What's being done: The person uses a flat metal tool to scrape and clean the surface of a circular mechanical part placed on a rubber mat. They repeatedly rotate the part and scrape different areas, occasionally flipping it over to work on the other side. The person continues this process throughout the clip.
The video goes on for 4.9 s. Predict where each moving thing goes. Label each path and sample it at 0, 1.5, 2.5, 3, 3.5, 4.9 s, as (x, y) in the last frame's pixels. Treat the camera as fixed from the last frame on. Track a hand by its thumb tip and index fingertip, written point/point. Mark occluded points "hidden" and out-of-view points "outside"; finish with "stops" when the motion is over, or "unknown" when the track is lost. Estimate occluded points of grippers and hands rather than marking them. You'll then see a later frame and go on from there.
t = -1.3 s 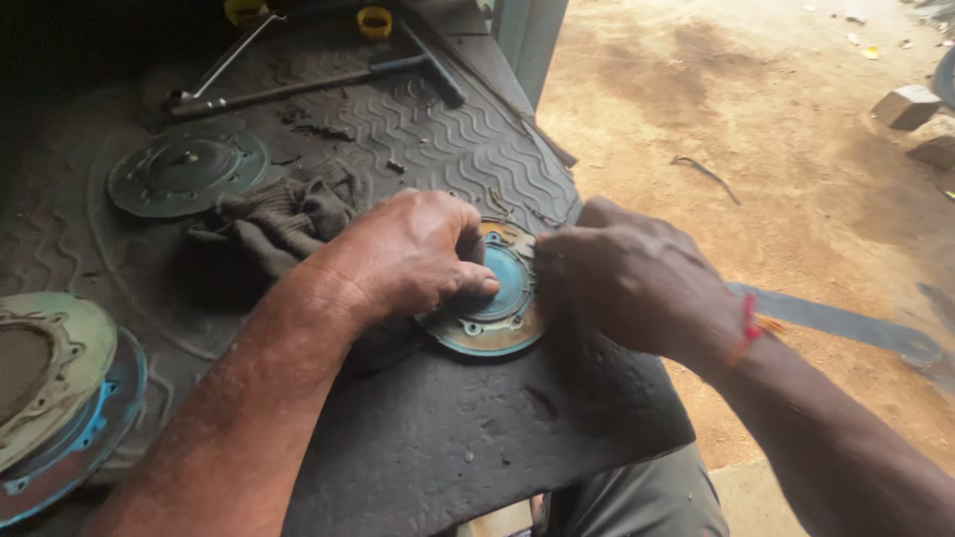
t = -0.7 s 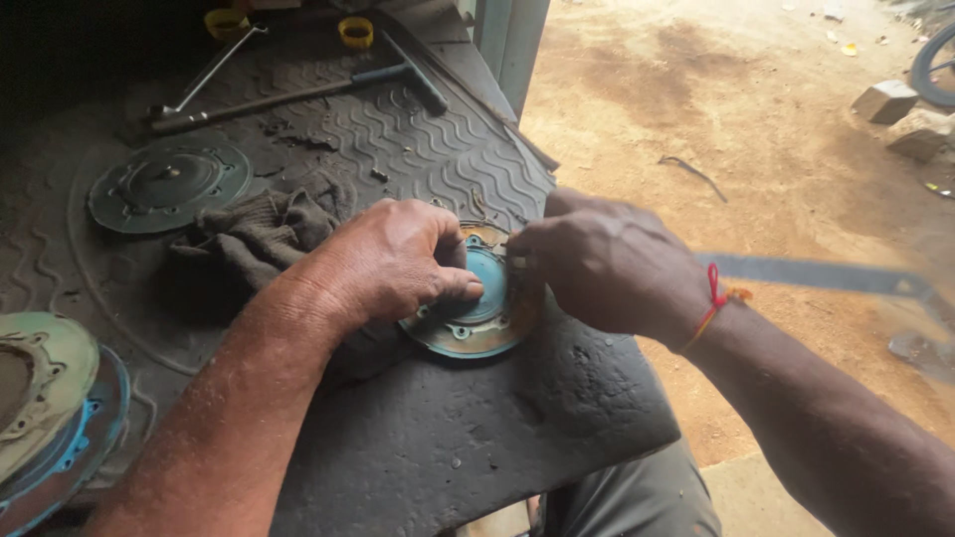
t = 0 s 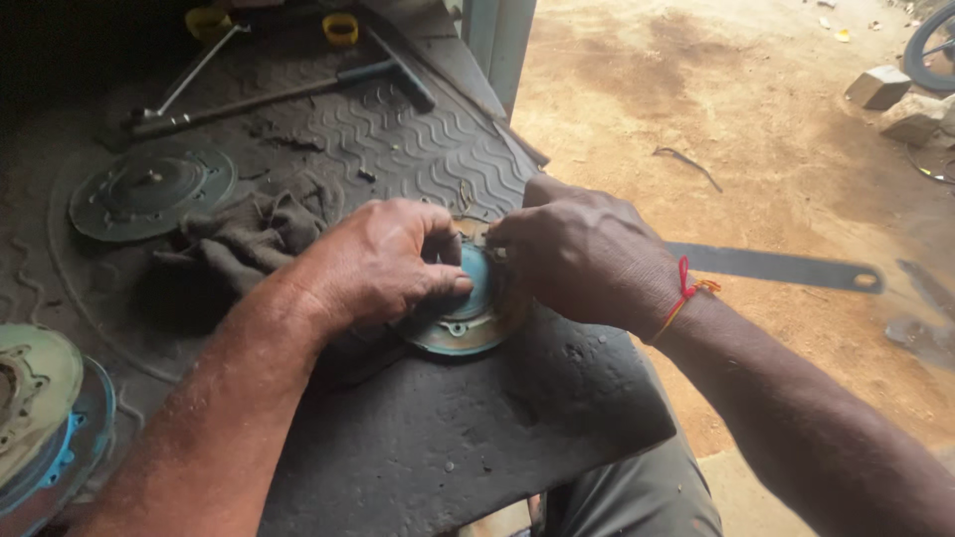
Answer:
blue and rust-orange round metal cover: (467, 295) (471, 292) (467, 295) (469, 275) stops
flat metal hacksaw blade: (692, 258) (688, 247) (774, 316) (747, 285) (750, 296) (726, 295)
left hand: (475, 279)/(457, 260) (472, 269)/(457, 261) (482, 282)/(451, 253) (486, 297)/(458, 221) (486, 296)/(460, 236) (476, 297)/(463, 240)
right hand: (516, 257)/(496, 242) (520, 253)/(504, 240) (573, 284)/(541, 249) (549, 261)/(526, 244) (527, 259)/(512, 238) (523, 257)/(506, 240)

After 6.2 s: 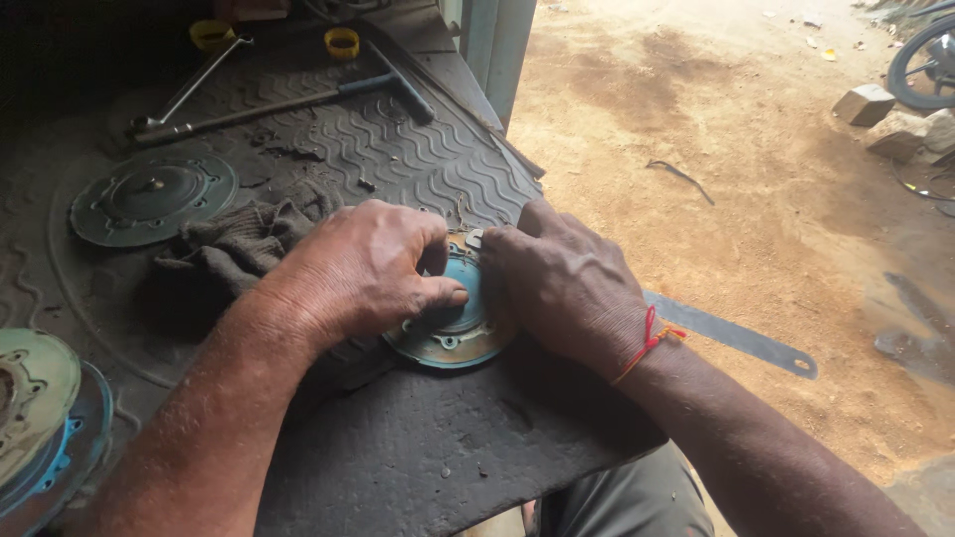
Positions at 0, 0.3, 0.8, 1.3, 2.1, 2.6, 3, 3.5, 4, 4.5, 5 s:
blue and rust-orange round metal cover: (463, 309) (459, 306) (457, 303) (454, 308) (458, 286) (459, 284) (453, 286) (458, 288) (457, 286) (464, 308) (462, 305)
flat metal hacksaw blade: (666, 310) (659, 305) (661, 308) (656, 302) (773, 386) (740, 356) (716, 324) (738, 335) (695, 286) (741, 328) (787, 342)
left hand: (462, 296)/(430, 275) (459, 289)/(446, 270) (456, 283)/(447, 267) (464, 277)/(440, 249) (472, 309)/(456, 238) (472, 315)/(464, 237) (476, 314)/(467, 242) (472, 319)/(463, 243) (471, 313)/(464, 250) (467, 308)/(437, 275) (461, 297)/(440, 271)
right hand: (503, 272)/(493, 254) (500, 270)/(489, 250) (500, 272)/(485, 240) (495, 273)/(479, 248) (573, 313)/(545, 285) (556, 287)/(521, 263) (535, 276)/(517, 269) (530, 264)/(500, 251) (530, 247)/(504, 254) (551, 277)/(518, 262) (593, 270)/(558, 255)

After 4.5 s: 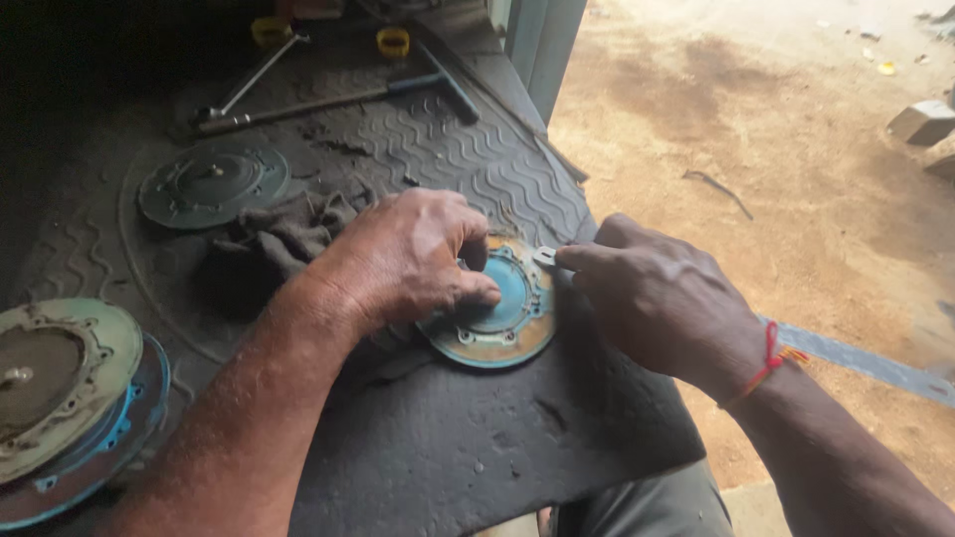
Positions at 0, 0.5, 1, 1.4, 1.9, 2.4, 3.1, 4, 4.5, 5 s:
blue and rust-orange round metal cover: (498, 303) (497, 300) (491, 281) (494, 285) (492, 282) (494, 288) (493, 284) stops
flat metal hacksaw blade: (788, 337) (837, 355) (775, 324) (791, 334) (746, 304) (783, 327) (755, 333) (752, 298) (737, 281) (723, 272)
left hand: (502, 303)/(473, 269) (496, 291)/(475, 265) (514, 311)/(485, 253) (505, 312)/(488, 251) (506, 308)/(485, 257) (497, 310)/(482, 255) (499, 304)/(477, 259) (507, 308)/(483, 258) (506, 304)/(484, 256) (505, 306)/(492, 260)
right hand: (587, 276)/(553, 259) (631, 271)/(595, 254) (588, 263)/(544, 258) (585, 265)/(546, 259) (574, 251)/(542, 254) (575, 262)/(530, 249) (566, 274)/(541, 263) (561, 244)/(527, 249) (560, 241)/(533, 247) (547, 237)/(511, 240)

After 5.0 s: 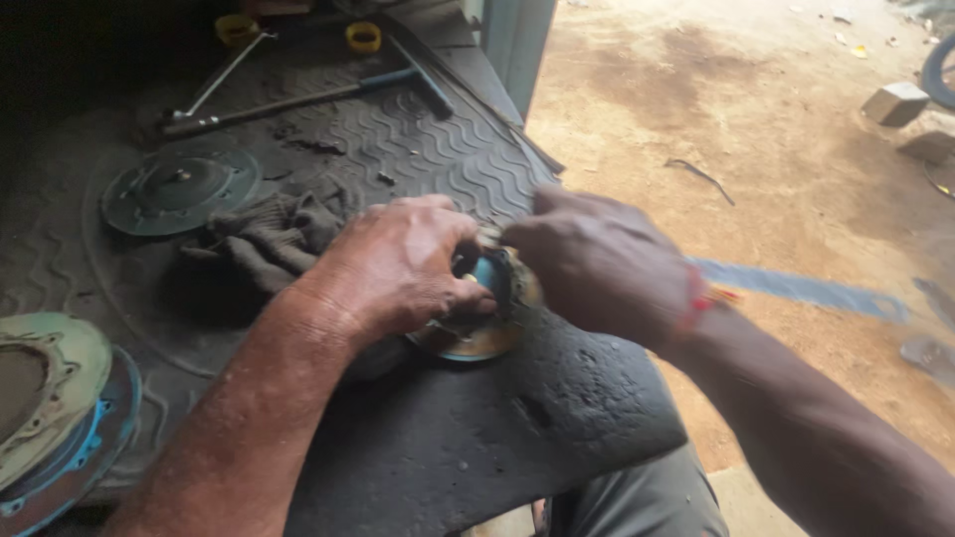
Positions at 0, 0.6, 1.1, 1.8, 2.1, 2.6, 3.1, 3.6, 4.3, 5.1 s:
blue and rust-orange round metal cover: (480, 283) (487, 284) (484, 300) (478, 298) (480, 297) (493, 306) (508, 306) (501, 299) (494, 295) (490, 291)
flat metal hacksaw blade: (712, 272) (727, 272) (786, 333) (774, 318) (770, 309) (778, 333) (781, 337) (753, 307) (759, 306) (761, 306)
left hand: (496, 310)/(482, 264) (494, 304)/(471, 261) (488, 284)/(465, 272) (482, 285)/(467, 262) (484, 279)/(471, 259) (512, 263)/(497, 242) (511, 243)/(494, 234) (504, 228)/(491, 221) (493, 215)/(480, 205) (479, 196)/(472, 200)
right hand: (536, 240)/(501, 243) (564, 247)/(528, 252) (587, 280)/(550, 267) (578, 261)/(533, 260) (572, 254)/(544, 257) (582, 279)/(548, 262) (582, 275)/(543, 257) (587, 266)/(545, 266) (569, 259)/(537, 269) (562, 258)/(539, 263)

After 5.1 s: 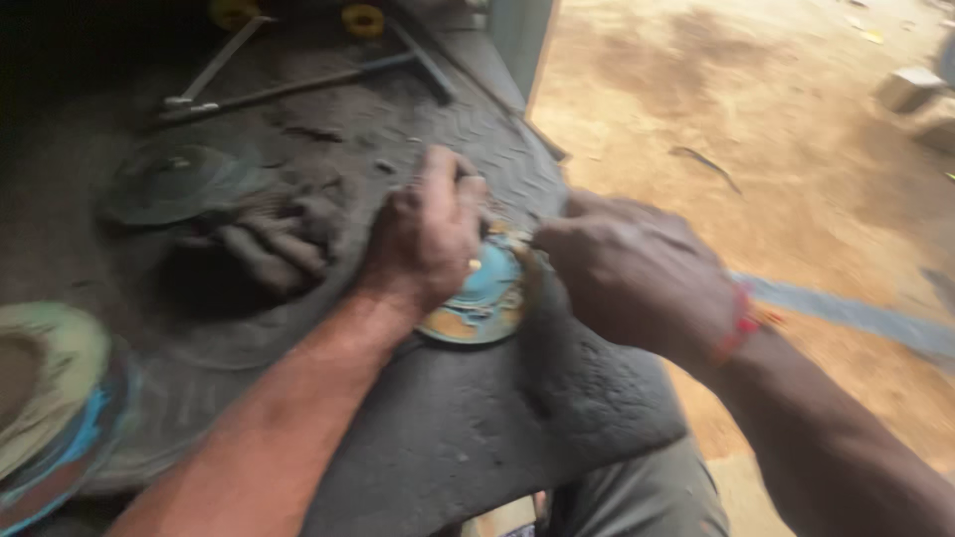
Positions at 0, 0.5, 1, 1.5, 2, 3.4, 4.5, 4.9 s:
blue and rust-orange round metal cover: (483, 277) (477, 278) (461, 279) (466, 277) (491, 293) (473, 290) (459, 271) (487, 267)
flat metal hacksaw blade: (755, 289) (726, 267) (751, 314) (754, 323) (753, 323) (720, 277) (732, 346) (732, 343)
left hand: (471, 181)/(464, 185) (462, 172)/(456, 175) (431, 152)/(440, 158) (446, 166)/(445, 153) (512, 219)/(488, 217) (487, 198)/(471, 192) (430, 188)/(412, 181) (518, 316)/(478, 218)
right hand: (555, 243)/(532, 249) (551, 237)/(526, 243) (552, 259)/(534, 248) (573, 271)/(546, 261) (567, 276)/(542, 259) (541, 247)/(519, 252) (568, 260)/(548, 239) (557, 266)/(554, 236)

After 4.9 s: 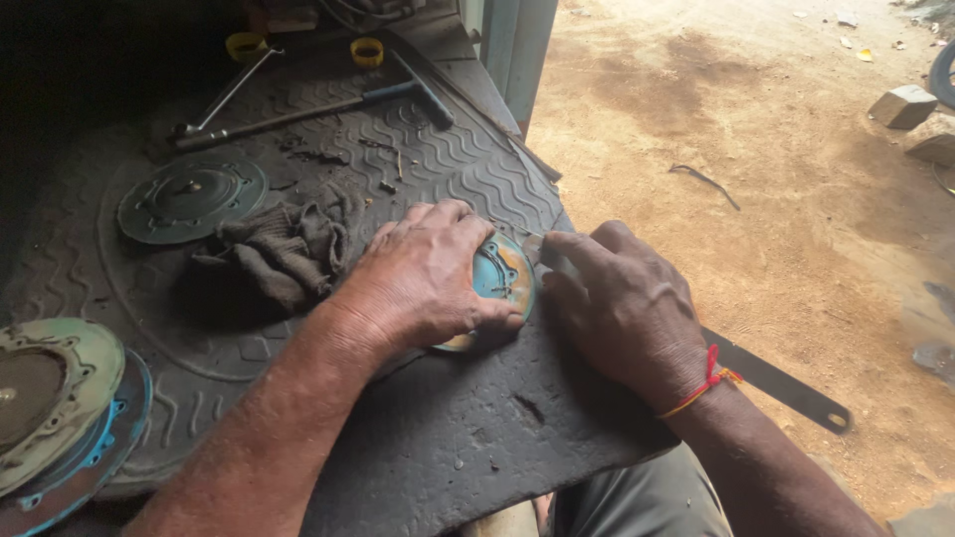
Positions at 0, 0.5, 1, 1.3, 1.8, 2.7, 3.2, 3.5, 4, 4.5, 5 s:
blue and rust-orange round metal cover: (489, 279) (470, 289) (479, 296) (478, 293) (476, 300) (478, 299) (469, 301) (468, 310) (469, 308) (470, 284) (459, 289)
flat metal hacksaw blade: (722, 351) (740, 371) (732, 363) (719, 361) (712, 351) (701, 313) (721, 361) (731, 366) (649, 227) (568, 284) (694, 340)
left hand: (519, 325)/(482, 233) (505, 329)/(468, 230) (512, 336)/(460, 251) (512, 331)/(454, 252) (515, 328)/(452, 249) (506, 327)/(457, 256) (510, 340)/(452, 233) (487, 241)/(479, 225) (481, 223)/(482, 222) (474, 196)/(469, 204) (471, 207)/(457, 225)
right hand: (556, 278)/(553, 250) (563, 311)/(543, 287) (556, 309)/(538, 291) (550, 299)/(532, 285) (534, 300)/(532, 296) (516, 289)/(516, 291) (567, 293)/(554, 269) (575, 266)/(555, 252) (518, 220)/(505, 229) (526, 303)/(550, 261) (524, 332)/(527, 274)

